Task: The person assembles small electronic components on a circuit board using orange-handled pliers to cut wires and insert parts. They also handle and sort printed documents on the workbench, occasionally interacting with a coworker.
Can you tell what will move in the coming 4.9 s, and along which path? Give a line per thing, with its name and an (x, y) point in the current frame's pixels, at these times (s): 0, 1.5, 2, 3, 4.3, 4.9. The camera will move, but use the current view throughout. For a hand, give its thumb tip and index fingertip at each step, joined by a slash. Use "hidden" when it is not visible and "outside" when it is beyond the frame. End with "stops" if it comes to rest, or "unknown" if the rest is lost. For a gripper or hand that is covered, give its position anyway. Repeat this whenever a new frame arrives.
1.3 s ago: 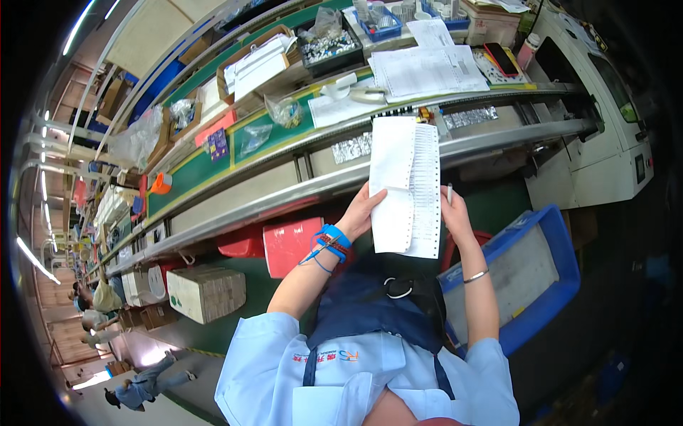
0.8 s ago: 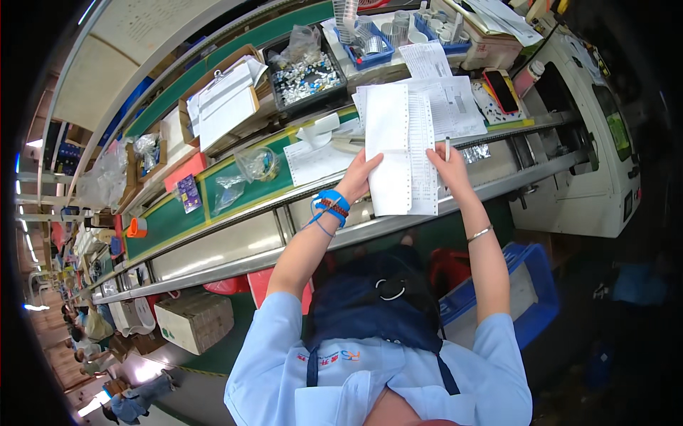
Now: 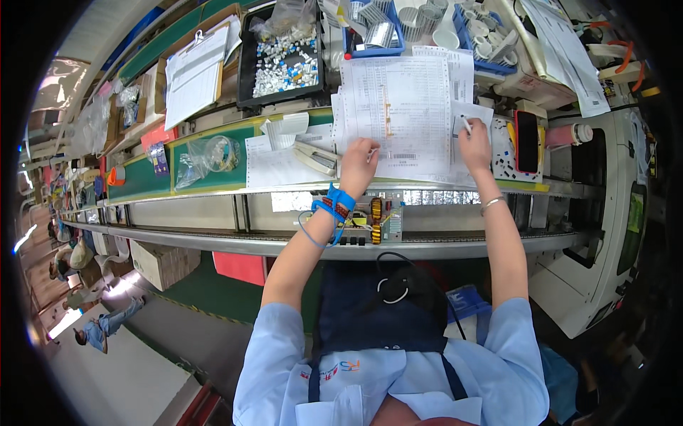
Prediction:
printed paper sheet: (397, 115) (393, 131) stops
white pen: (466, 125) (464, 146) stops
left hand: (375, 152)/(375, 147) (370, 192)/(369, 182) (351, 198)/(351, 189) (335, 206)/(332, 197) (333, 216)/(333, 215) (335, 218)/(336, 218)
right hand: (463, 129)/(468, 123) (402, 194)/(402, 191) (399, 196)/(399, 194) (407, 123)/(412, 123) (393, 174)/(397, 173) (396, 197)/(395, 196)

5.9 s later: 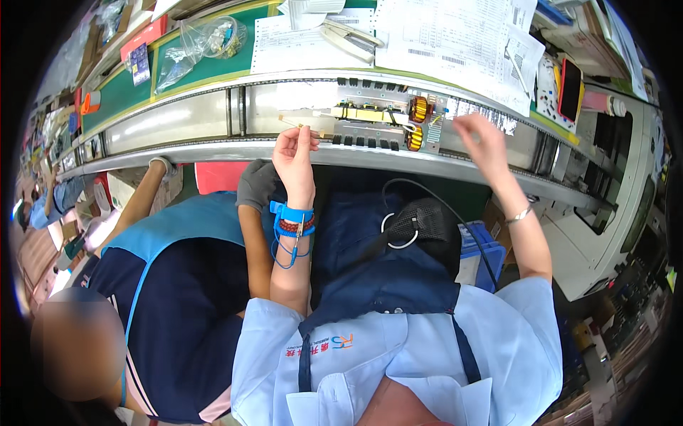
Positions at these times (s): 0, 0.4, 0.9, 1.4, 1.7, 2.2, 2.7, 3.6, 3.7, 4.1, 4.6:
small yellow component with wire leads: (300, 126) (289, 121) (285, 126) (286, 127) (290, 123) (304, 127) (353, 154) (448, 216) (455, 212) (459, 206) (469, 222)
left hand: (306, 128)/(307, 130) (293, 124)/(294, 126) (289, 129)/(292, 130) (290, 130)/(291, 131) (293, 128)/(295, 129) (306, 131)/(308, 132) (410, 183)/(411, 179) (446, 214)/(444, 218) (446, 211)/(445, 214) (450, 210)/(450, 207) (458, 223)/(461, 214)
right hand: (457, 124)/(457, 118) (400, 149)/(397, 143) (404, 142)/(402, 137) (410, 163)/(409, 157) (398, 163)/(405, 149) (399, 162)/(402, 149) (431, 191)/(433, 176) (455, 226)/(462, 219) (456, 223)/(462, 215) (457, 213)/(458, 206) (460, 237)/(465, 234)

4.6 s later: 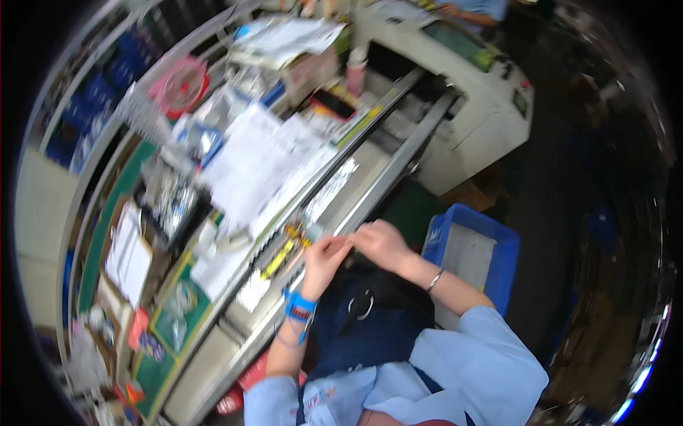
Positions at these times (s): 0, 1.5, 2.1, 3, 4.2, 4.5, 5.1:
small yellow component with wire leads: (350, 236) hidden (255, 244) hidden (311, 157) (308, 183) (399, 184)
orange-handled pliers: hidden hidden hidden hidden (436, 176) (412, 250) (421, 212)
left hand: (347, 244)/(345, 240) (279, 239)/(273, 235) (247, 248)/(245, 245) (292, 188)/(289, 187) (313, 162)/(312, 160) (309, 190)/(313, 187) (379, 191)/(388, 194)
right hand: (358, 246)/(355, 242) (284, 201)/(274, 197) (318, 155)/(309, 144) outside (420, 164)/(421, 180) (418, 274)/(395, 262) (418, 223)/(414, 202)

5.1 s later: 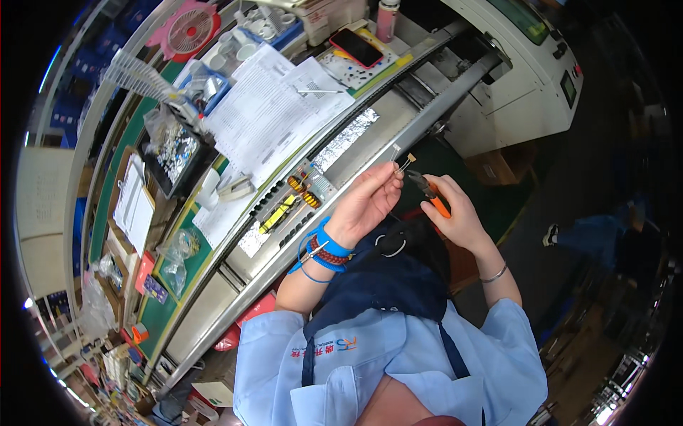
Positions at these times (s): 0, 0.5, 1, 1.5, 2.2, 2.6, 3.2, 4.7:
small yellow component with wire leads: (410, 159) (466, 154) (496, 171) (450, 104) (462, 105) (464, 106) (488, 109) (483, 131)
orange-handled pliers: (431, 194) (484, 164) (493, 145) (469, 134) (474, 129) (477, 132) (498, 146) (493, 153)
left hand: (385, 165)/(394, 168) (463, 164)/(466, 163) (492, 179)/(490, 174) (437, 97)/(446, 102) (450, 100)/(459, 107) (453, 101)/(461, 108) (484, 126)/(481, 123) (479, 140)/(476, 137)
right hand: (426, 205)/(425, 181) (489, 162)/(473, 152) (495, 145)/(477, 138) (464, 142)/(461, 124) (471, 136)/(468, 119) (473, 137)/(472, 124) (497, 156)/(494, 136) (494, 160)/(490, 153)

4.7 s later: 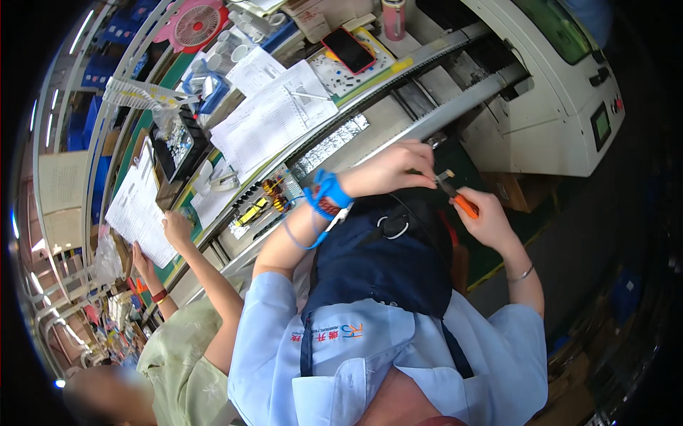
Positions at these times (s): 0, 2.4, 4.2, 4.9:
circuit board with yellow transformers and coils: (261, 204) (261, 204) (350, 138) (350, 136)
small yellow component with wire leads: (448, 174) hidden hidden (341, 163)
orange-handled pliers: (459, 199) outside hidden hidden
left hand: (431, 188)/(430, 182) (244, 220)/(241, 218) (331, 170)/(334, 166) (343, 172)/(337, 161)
right hand: (458, 208)/(457, 198) outside (380, 165)/(374, 161) (346, 165)/(345, 163)

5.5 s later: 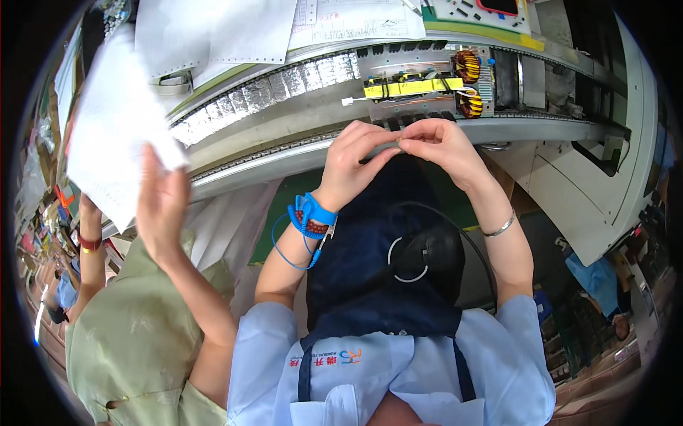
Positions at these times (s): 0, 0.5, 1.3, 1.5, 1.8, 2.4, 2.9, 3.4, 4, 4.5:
small yellow component with wire leads: (400, 137) (395, 139) (396, 102) stops
left hand: (395, 151)/(396, 136) (388, 150)/(390, 133) (375, 124)/(387, 105) (376, 122)/(384, 108) (377, 124)/(381, 110) (378, 123)/(387, 107) (381, 125)/(391, 106) stops
right hand: (405, 145)/(401, 141) (402, 140)/(398, 134) (414, 114)/(408, 106) (412, 111)/(407, 106) (411, 110)/(407, 106) (412, 109)/(406, 103) (409, 113)/(401, 103) (410, 116)/(401, 102) (406, 114)/(407, 116) (407, 114)/(405, 112)

